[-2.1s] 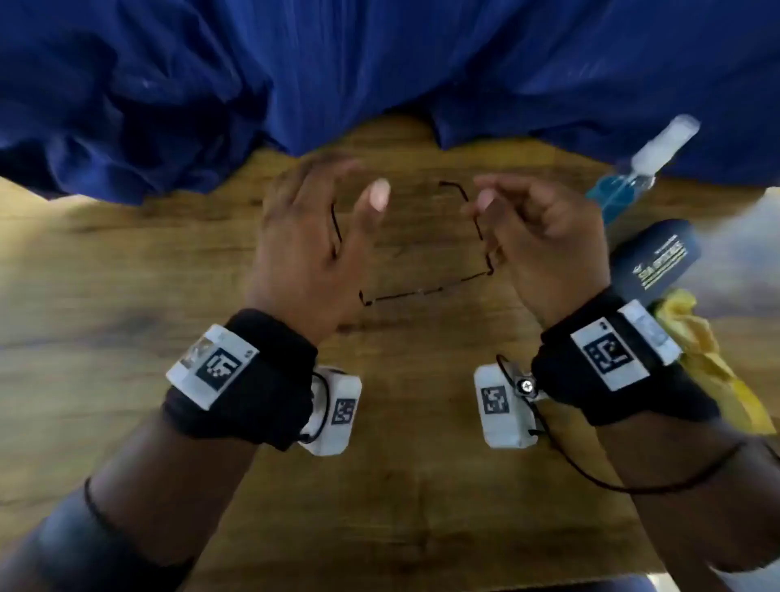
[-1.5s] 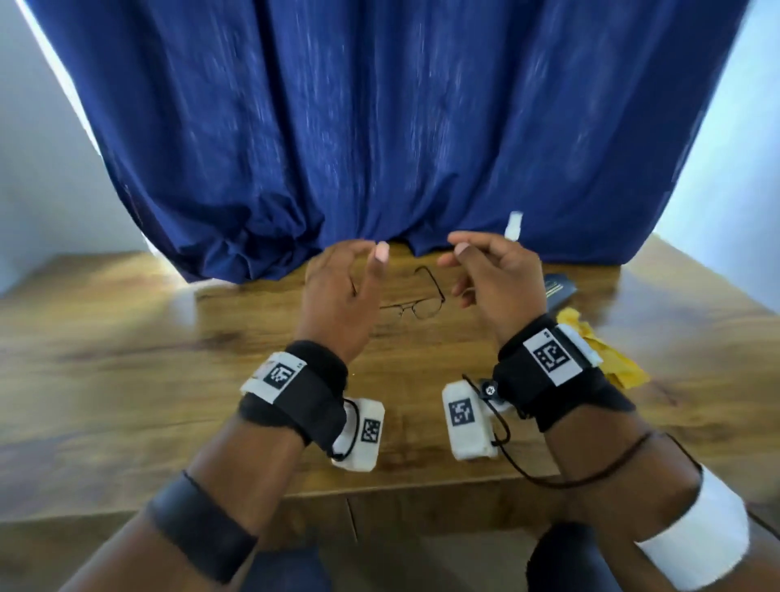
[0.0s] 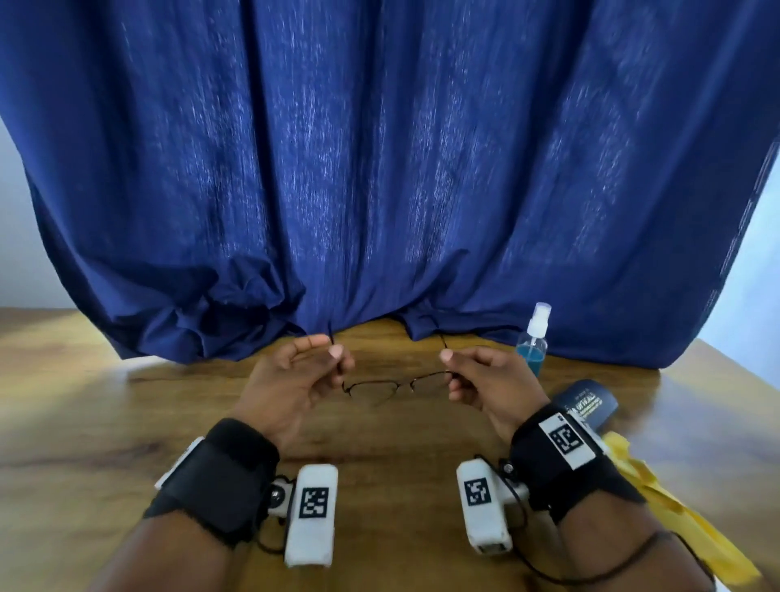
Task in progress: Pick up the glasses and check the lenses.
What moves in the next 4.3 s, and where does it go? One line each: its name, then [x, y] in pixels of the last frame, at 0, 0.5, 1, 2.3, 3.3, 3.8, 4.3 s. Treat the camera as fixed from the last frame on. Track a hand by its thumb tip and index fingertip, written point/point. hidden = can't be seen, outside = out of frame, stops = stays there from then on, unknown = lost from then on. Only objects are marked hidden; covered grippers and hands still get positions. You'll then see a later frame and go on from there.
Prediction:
thin black-framed glasses: [403, 386] [398, 323] [390, 313] [411, 350] [375, 365] [350, 351] [376, 327]
left hand: [336, 351]/[331, 338] [329, 325]/[335, 313] [314, 314]/[327, 304] [356, 339]/[367, 297] [365, 349]/[369, 349] [325, 328]/[349, 329] [362, 346]/[366, 341]
right hand: [444, 357]/[443, 367] [465, 310]/[446, 321] [475, 304]/[446, 311] [472, 318]/[456, 309] [428, 330]/[415, 306] [414, 352]/[410, 340] [419, 349]/[416, 359]

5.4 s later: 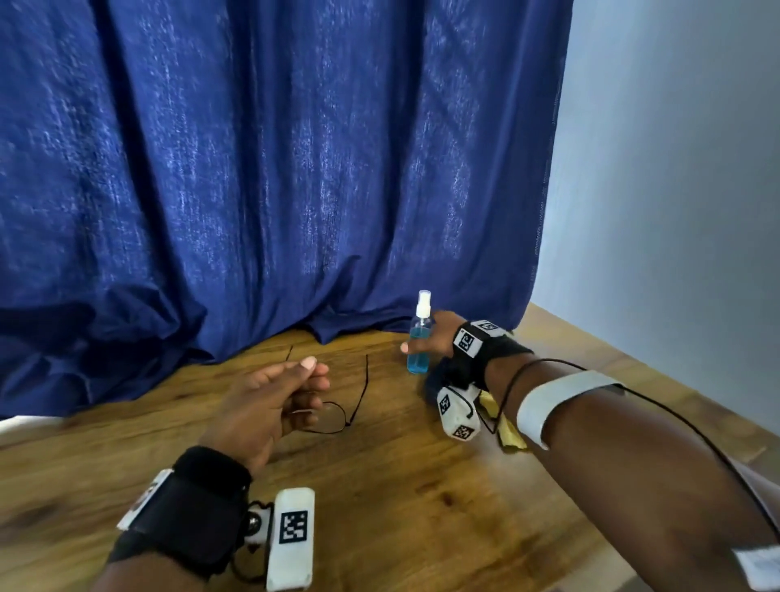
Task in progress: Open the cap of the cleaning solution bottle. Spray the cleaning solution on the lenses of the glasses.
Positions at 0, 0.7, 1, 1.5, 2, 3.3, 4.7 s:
thin black-framed glasses: [319, 413] [319, 413] [319, 413] [319, 413] [319, 413] [267, 325] [274, 326]
spray bottle of blue cleaner: [419, 337] [320, 368] [325, 361] [353, 352] [356, 346] [389, 316] [376, 312]
small clear bottle cap: [424, 298] [272, 324] [273, 323] hidden hidden [177, 413] [177, 413]
left hand: [309, 362]/[324, 370] [271, 334]/[283, 311] [262, 328]/[270, 317] [189, 392]/[183, 392] [219, 392]/[197, 371] [267, 331]/[269, 344] [278, 337]/[282, 343]
right hand: [397, 349]/[419, 331] [293, 379]/[292, 382] [300, 384]/[302, 383] [326, 361]/[333, 365] [328, 353]/[329, 356] [382, 291]/[339, 281] [355, 320]/[352, 269]

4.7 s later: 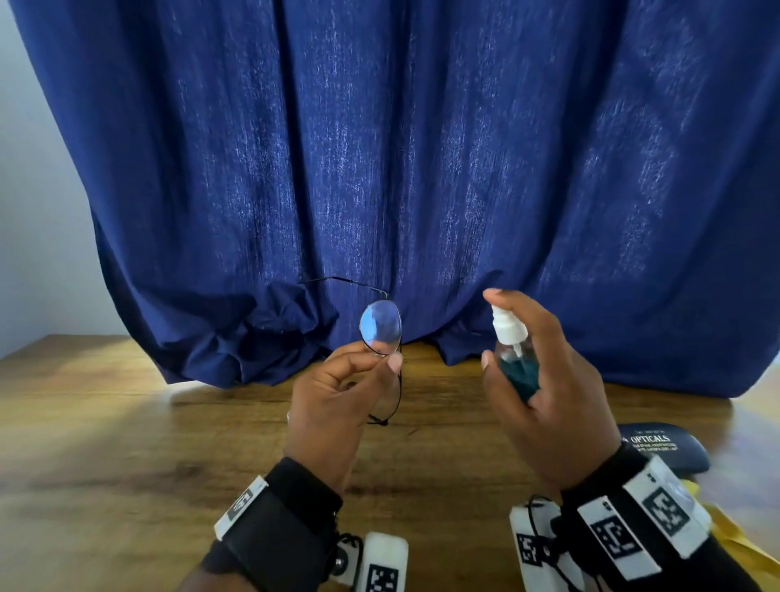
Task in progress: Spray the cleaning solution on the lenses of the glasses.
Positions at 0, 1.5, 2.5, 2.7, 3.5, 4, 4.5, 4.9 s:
thin black-framed glasses: [384, 358] [402, 367] [347, 346] [349, 347] [371, 354] [365, 350] [351, 347] [389, 351]
spray bottle of blue cleaner: [518, 364] [513, 365] [510, 387] [549, 364] [473, 426] [473, 423] [471, 407] [509, 384]
left hand: [394, 361]/[397, 370] [411, 371]/[411, 381] [359, 338]/[358, 360] [359, 338]/[357, 364] [386, 347]/[379, 377] [381, 341]/[377, 372] [366, 339]/[365, 358] [399, 360]/[399, 370]
right hand: [487, 358]/[491, 296] [478, 361]/[481, 301] [482, 347]/[504, 279] [563, 307]/[567, 257] [436, 377]/[438, 331] [434, 388]/[434, 341] [434, 387]/[432, 331] [478, 354]/[494, 309]

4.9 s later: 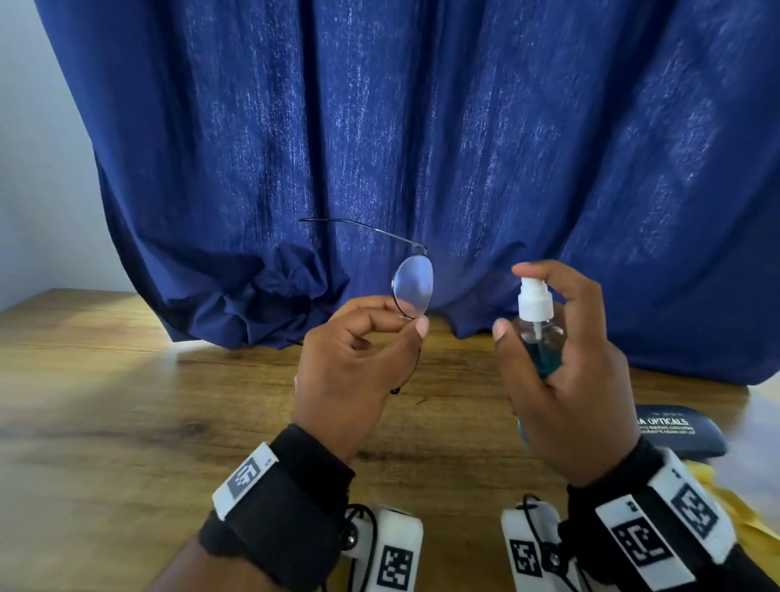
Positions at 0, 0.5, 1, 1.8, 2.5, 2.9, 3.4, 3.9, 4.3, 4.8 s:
thin black-framed glasses: [409, 315] [397, 324] [462, 350] [475, 417] [426, 356] [422, 350] [396, 329] [404, 394] [401, 414] [407, 415]
spray bottle of blue cleaner: [540, 354] [550, 351] [572, 337] [559, 350] [539, 342] [539, 341] [511, 365] [592, 335] [583, 340] [570, 342]
left hand: [417, 326]/[417, 337] [400, 311]/[405, 321] [442, 351]/[425, 336] [474, 402]/[481, 414] [413, 342]/[422, 359] [408, 338]/[419, 352] [381, 317]/[394, 331] [404, 379]/[399, 407] [406, 394]/[399, 424] [292, 337]/[282, 350]
right hand: [506, 322]/[531, 273] [498, 336]/[525, 260] [518, 317]/[552, 267] [500, 339]/[525, 282] [498, 332]/[504, 278] [496, 333]/[503, 276] [467, 365]/[462, 325] [559, 300]/[608, 250] [549, 306]/[592, 256] [532, 312]/[574, 258]

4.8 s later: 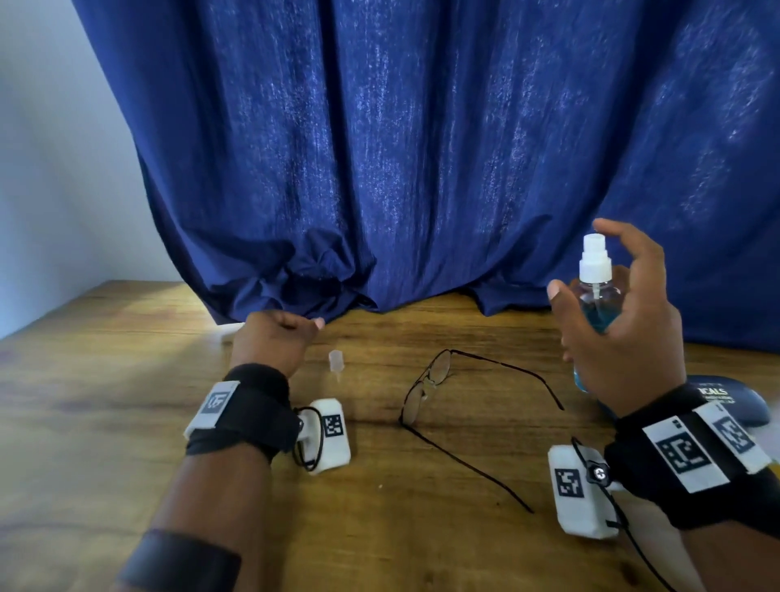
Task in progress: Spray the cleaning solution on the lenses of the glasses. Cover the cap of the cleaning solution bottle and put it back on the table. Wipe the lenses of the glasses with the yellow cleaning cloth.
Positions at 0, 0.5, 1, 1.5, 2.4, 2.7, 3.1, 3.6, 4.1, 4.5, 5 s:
thin black-framed glasses: [428, 386] [428, 386] [428, 386] [428, 386] [428, 386] [428, 386] [428, 386] [428, 386] [428, 386] [427, 392] [412, 367]
spray bottle of blue cleaner: [597, 310] [575, 318] [518, 348] [513, 362] [712, 357] outside outside outside stops
small clear bottle cap: [336, 360] [389, 340] [463, 313] [459, 317] [722, 260] outside outside outside stops
yellow cleaning cloth: outside outside outside outside outside outside outside outside [447, 346] [580, 351] [592, 297]
left hand: [325, 316]/[317, 328] [364, 311]/[362, 306] [456, 321]/[462, 305] [462, 322]/[469, 297] [479, 317]/[503, 300] [487, 329]/[513, 330] [482, 329]/[504, 332] [457, 313]/[481, 320] [396, 349]/[409, 353] [427, 364]/[427, 380] [405, 352]/[401, 374]
right hand: [558, 282]/[601, 226] [530, 297]/[566, 236] [471, 359]/[478, 275] [465, 376]/[466, 286] [657, 338]/[676, 313] outside outside [735, 463]/[771, 458] [522, 280]/[528, 312] [591, 269]/[586, 302] [657, 253]/[619, 248]

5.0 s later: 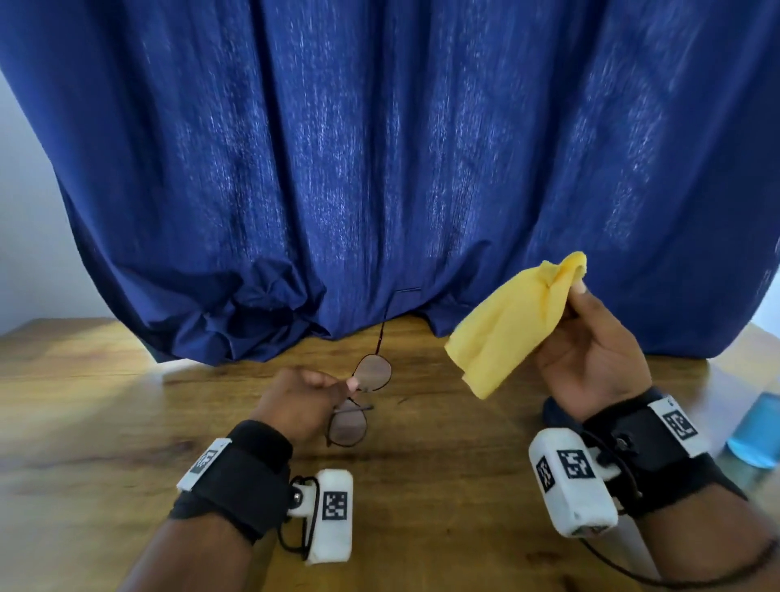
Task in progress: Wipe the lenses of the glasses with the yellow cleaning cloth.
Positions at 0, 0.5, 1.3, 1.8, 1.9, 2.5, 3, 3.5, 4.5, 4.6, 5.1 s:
thin black-framed glasses: [361, 397] [407, 388] [423, 393] [425, 394] [428, 396] [431, 400] [437, 399] stops
yellow cleaning cloth: [514, 323] [478, 368] [460, 355] [471, 408] [477, 414] [475, 411] [469, 394] [465, 405] [465, 390] [460, 403] [456, 388]
left hand: [356, 380]/[353, 403] [399, 388]/[403, 400] [415, 385]/[423, 392] [420, 383]/[431, 387] [422, 387]/[434, 392] [426, 390]/[434, 396] [432, 388]/[443, 394] stops
right hand: [572, 278]/[541, 274] [472, 337]/[471, 322] [452, 350]/[455, 323] [438, 385]/[434, 369] [448, 375]/[441, 365] [451, 375]/[445, 365] [435, 375]/[432, 367] [437, 374]/[435, 365] [446, 351]/[446, 343] [435, 366]/[432, 358] [443, 355]/[441, 348]

